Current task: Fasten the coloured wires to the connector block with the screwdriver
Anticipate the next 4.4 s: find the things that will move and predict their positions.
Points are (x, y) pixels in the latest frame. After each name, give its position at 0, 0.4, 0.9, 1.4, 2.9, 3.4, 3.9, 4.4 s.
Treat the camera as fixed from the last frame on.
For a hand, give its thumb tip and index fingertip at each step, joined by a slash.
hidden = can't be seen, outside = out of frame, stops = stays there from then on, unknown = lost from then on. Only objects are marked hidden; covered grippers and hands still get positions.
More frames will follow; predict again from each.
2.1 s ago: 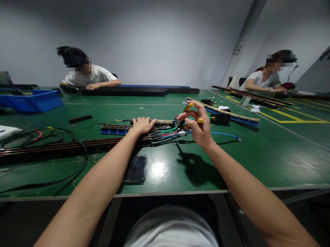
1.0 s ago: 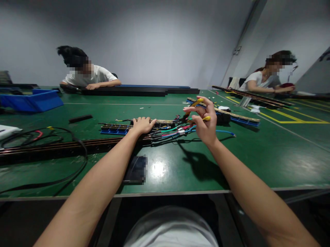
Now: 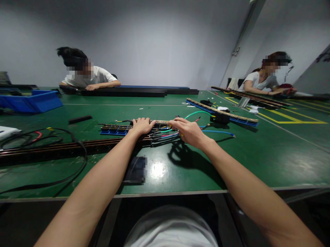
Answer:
yellow-handled pliers: (176, 130) (191, 116) (188, 116) (185, 118) (175, 125) (172, 127) (162, 134) (191, 115)
right hand: (183, 130)/(168, 123) (189, 120)/(189, 104) (186, 118)/(188, 108) (183, 119)/(181, 109) (170, 124)/(173, 115) (168, 126)/(169, 120) (164, 137)/(156, 135) (190, 113)/(192, 104)

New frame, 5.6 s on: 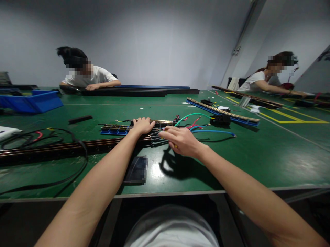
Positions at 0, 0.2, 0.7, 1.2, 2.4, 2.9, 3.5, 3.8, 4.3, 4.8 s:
yellow-handled pliers: (166, 137) (164, 136) (192, 116) (191, 116) (184, 122) (172, 138) (193, 114) (188, 116) (188, 116) (178, 123)
bundle of coloured wires: (184, 128) (184, 127) (180, 131) (181, 132) (178, 132) (182, 127) (181, 131) stops
right hand: (170, 139)/(158, 136) (169, 140)/(156, 138) (191, 121)/(189, 105) (191, 120)/(189, 108) (186, 126)/(181, 113) (176, 141)/(162, 131) (192, 115)/(195, 101) (187, 119)/(186, 109) (187, 118)/(187, 108) (174, 122)/(178, 113)

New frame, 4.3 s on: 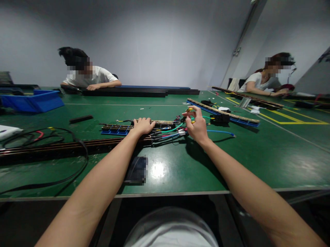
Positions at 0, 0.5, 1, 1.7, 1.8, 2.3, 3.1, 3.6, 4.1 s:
yellow-handled pliers: (189, 116) (179, 123) (168, 135) (178, 122) (177, 123) (182, 119) (183, 119) (191, 115) (167, 137)
right hand: (187, 119)/(187, 108) (174, 122)/(178, 113) (166, 134)/(162, 129) (175, 119)/(177, 114) (175, 119)/(177, 115) (179, 115)/(181, 112) (178, 119)/(180, 111) (186, 113)/(190, 107) (168, 139)/(160, 139)

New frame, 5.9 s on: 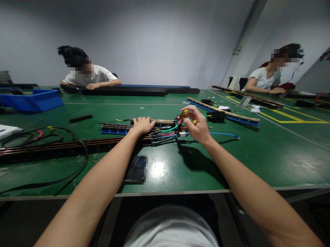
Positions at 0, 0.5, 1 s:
yellow-handled pliers: (186, 118) (182, 126) (179, 131)
right hand: (182, 119)/(181, 112) (178, 130)/(173, 116) (177, 135)/(169, 124)

